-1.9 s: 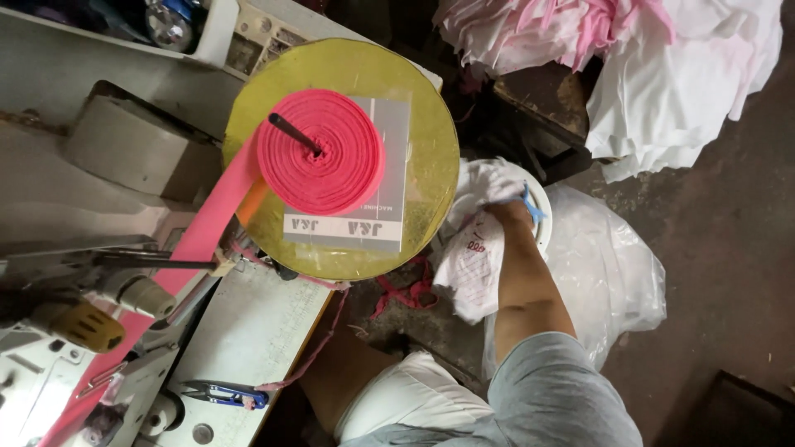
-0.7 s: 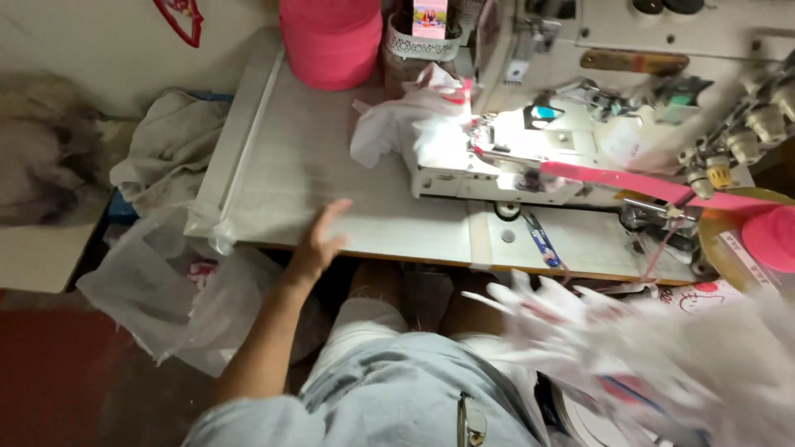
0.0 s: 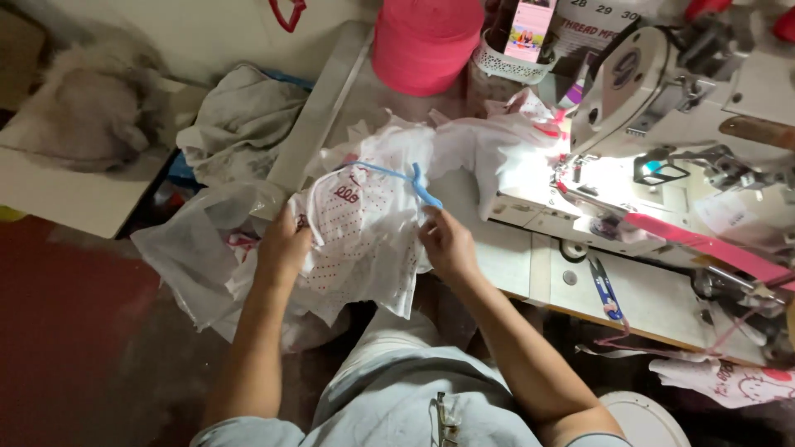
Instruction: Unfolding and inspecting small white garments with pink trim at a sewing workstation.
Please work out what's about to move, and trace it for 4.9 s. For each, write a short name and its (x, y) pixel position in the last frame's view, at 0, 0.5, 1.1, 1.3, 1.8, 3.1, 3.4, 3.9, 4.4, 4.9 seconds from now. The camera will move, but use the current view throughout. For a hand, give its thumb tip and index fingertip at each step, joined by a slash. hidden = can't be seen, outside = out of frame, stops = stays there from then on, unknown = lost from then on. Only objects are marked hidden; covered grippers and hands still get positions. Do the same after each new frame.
bundle of white fabric pieces tied with blue strip: (366, 223) (354, 217) (358, 214) (365, 228) (365, 225) (343, 215) stops
white printed garment with pink trim: hidden hidden (429, 266) (500, 264) (436, 257) (457, 241) (462, 251) (497, 218) (493, 221) (491, 222)
left hand: (309, 228)/(302, 207) (334, 217)/(340, 222) (396, 265)/(403, 255) (357, 234)/(364, 205) (358, 191)/(355, 195) (410, 222)/(421, 219) (444, 240)/(456, 238) (493, 142)/(507, 134) (519, 162)/(520, 152) (520, 162)/(521, 172)
right hand: (419, 230)/(422, 207) (423, 226)/(419, 218) (438, 244)/(441, 240) (490, 247)/(495, 236) (427, 240)/(428, 217) (494, 295)/(491, 290) (497, 299)/(494, 298) (505, 252)/(506, 258) (523, 253)/(511, 249) (504, 247)/(517, 250)

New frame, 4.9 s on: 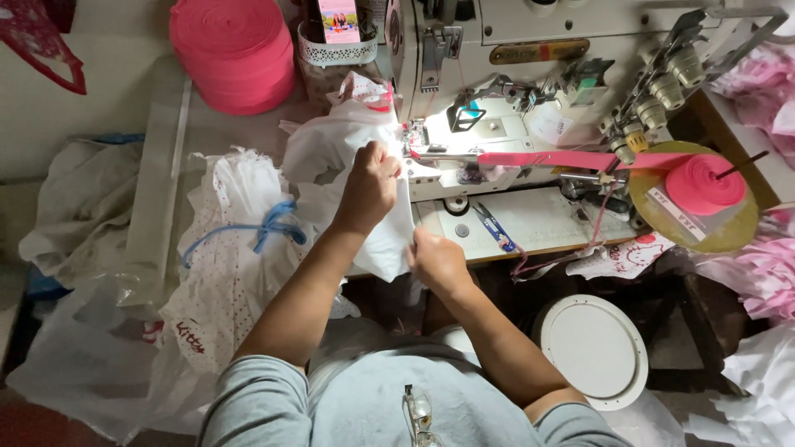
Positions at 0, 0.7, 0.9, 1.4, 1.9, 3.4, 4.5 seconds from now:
white printed garment with pink trim: (383, 230) (383, 233) (388, 241) (404, 235) (393, 209) (421, 232) (380, 206)
left hand: (389, 166)/(393, 175) (391, 178)/(403, 169) (397, 185)/(406, 169) (418, 186)/(414, 161) (367, 227)/(376, 219) (383, 264)/(401, 254) (359, 161)/(357, 162)
right hand: (405, 249)/(419, 248) (394, 245)/(410, 243) (417, 252)/(411, 250) (444, 253)/(442, 257) (439, 244)/(436, 248) (548, 212)/(546, 205) (430, 220)/(426, 227)

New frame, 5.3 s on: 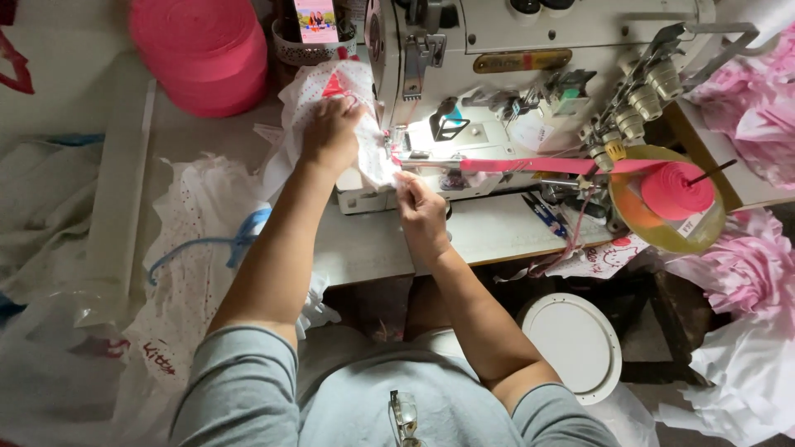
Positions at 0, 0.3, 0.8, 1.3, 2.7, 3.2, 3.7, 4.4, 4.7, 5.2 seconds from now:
white printed garment with pink trim: (348, 130) (341, 111) (357, 187) (379, 226) (323, 272) (328, 255) (319, 233) (339, 227) (350, 223) (343, 209)
left hand: (348, 123)/(365, 110) (335, 111)/(351, 95) (370, 215)/(372, 197) (369, 315)/(370, 313) unknown
right hand: (397, 184)/(392, 182) (396, 198)/(391, 173) (372, 241)/(362, 244) (498, 238)/(478, 236) (373, 297)/(377, 292) (378, 288)/(390, 281) (375, 261)/(391, 252) (376, 245)/(378, 247) (362, 255)/(357, 249) (367, 261)/(367, 262)

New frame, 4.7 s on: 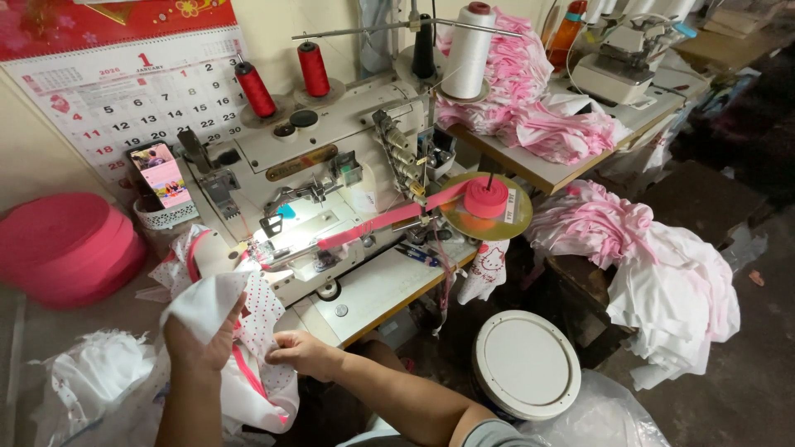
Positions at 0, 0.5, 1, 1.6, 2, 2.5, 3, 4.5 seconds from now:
white printed garment with pink trim: (242, 335) (240, 328) (239, 327) (245, 342) (245, 340) (243, 327) (249, 315) (253, 321)
left hand: (187, 294)/(195, 281) (233, 313)/(237, 309) (226, 316)/(236, 310) (257, 287)/(255, 300) (260, 300)/(269, 289) (282, 292)/(277, 284) (288, 317)/(276, 287) (248, 370)/(247, 359)
right hand: (264, 359)/(260, 357) (270, 362)/(272, 364) (280, 367)/(280, 368) (296, 348)/(300, 347) (303, 328)/(308, 333) (337, 307)/(338, 310) (327, 318)/(330, 321) (295, 308)/(295, 296)

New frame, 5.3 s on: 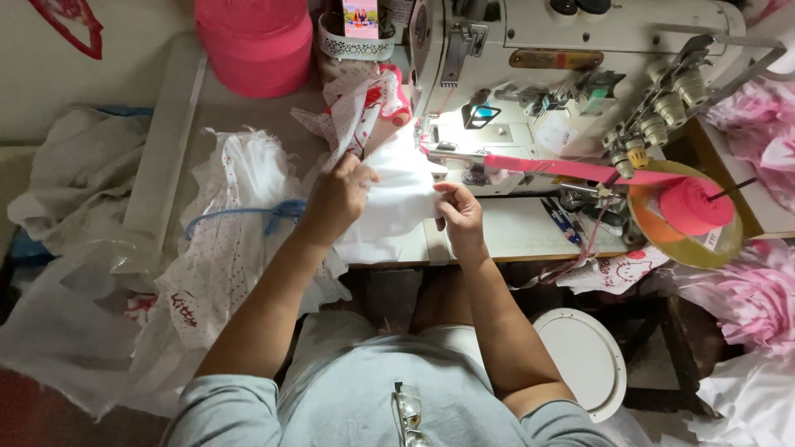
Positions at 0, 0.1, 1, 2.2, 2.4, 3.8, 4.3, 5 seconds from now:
white printed garment with pink trim: (388, 192) (388, 191) (355, 153) (355, 153) (355, 153) (355, 153) (355, 153) hidden
white printed garment with pink trim: hidden hidden hidden (264, 357) (278, 284) (391, 197) (392, 191) (403, 201)
left hand: (363, 181)/(375, 183) (363, 164)/(373, 166) (236, 239)/(218, 206) (143, 381)/(135, 368) (167, 157)/(176, 148) (383, 231)/(392, 209) (371, 162)/(366, 132) (390, 249)/(399, 249)
right hand: (437, 202)/(436, 188) (435, 195)/(432, 178) (274, 276)/(261, 238) (330, 270)/(307, 260) (372, 274)/(360, 256) (437, 242)/(433, 247) (433, 241)/(430, 248) (416, 231)/(413, 214)

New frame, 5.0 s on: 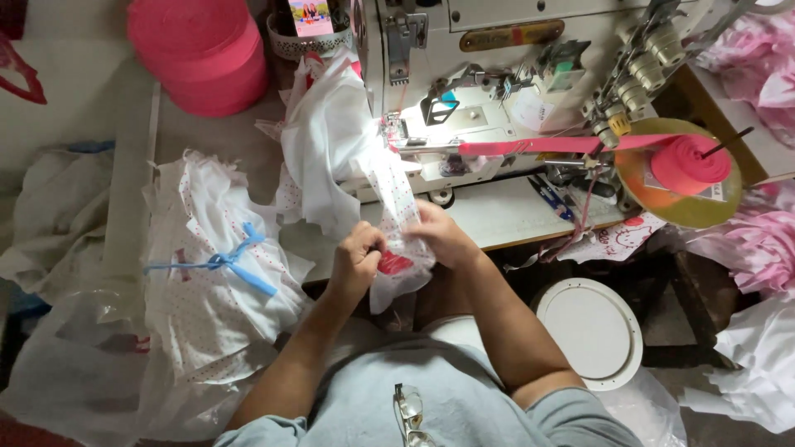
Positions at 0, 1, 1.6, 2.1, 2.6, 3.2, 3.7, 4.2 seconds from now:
white printed garment with pink trim: (379, 205) (371, 216) (362, 198) (354, 142) (346, 111) (331, 200) (379, 231) (286, 228)
left hand: (374, 255)/(383, 254) (350, 254)/(366, 249) (345, 158)/(343, 163) (349, 149)/(366, 138) (336, 108)/(353, 96) (353, 283)/(374, 263) (383, 340)/(374, 336) (274, 292)/(275, 267)
right hand: (396, 235)/(391, 217) (416, 234)/(412, 239) (414, 213)/(411, 222) (410, 203)/(414, 187) (401, 181)/(393, 167) (379, 222)/(368, 229) (478, 239)/(487, 243) (330, 296)/(324, 246)

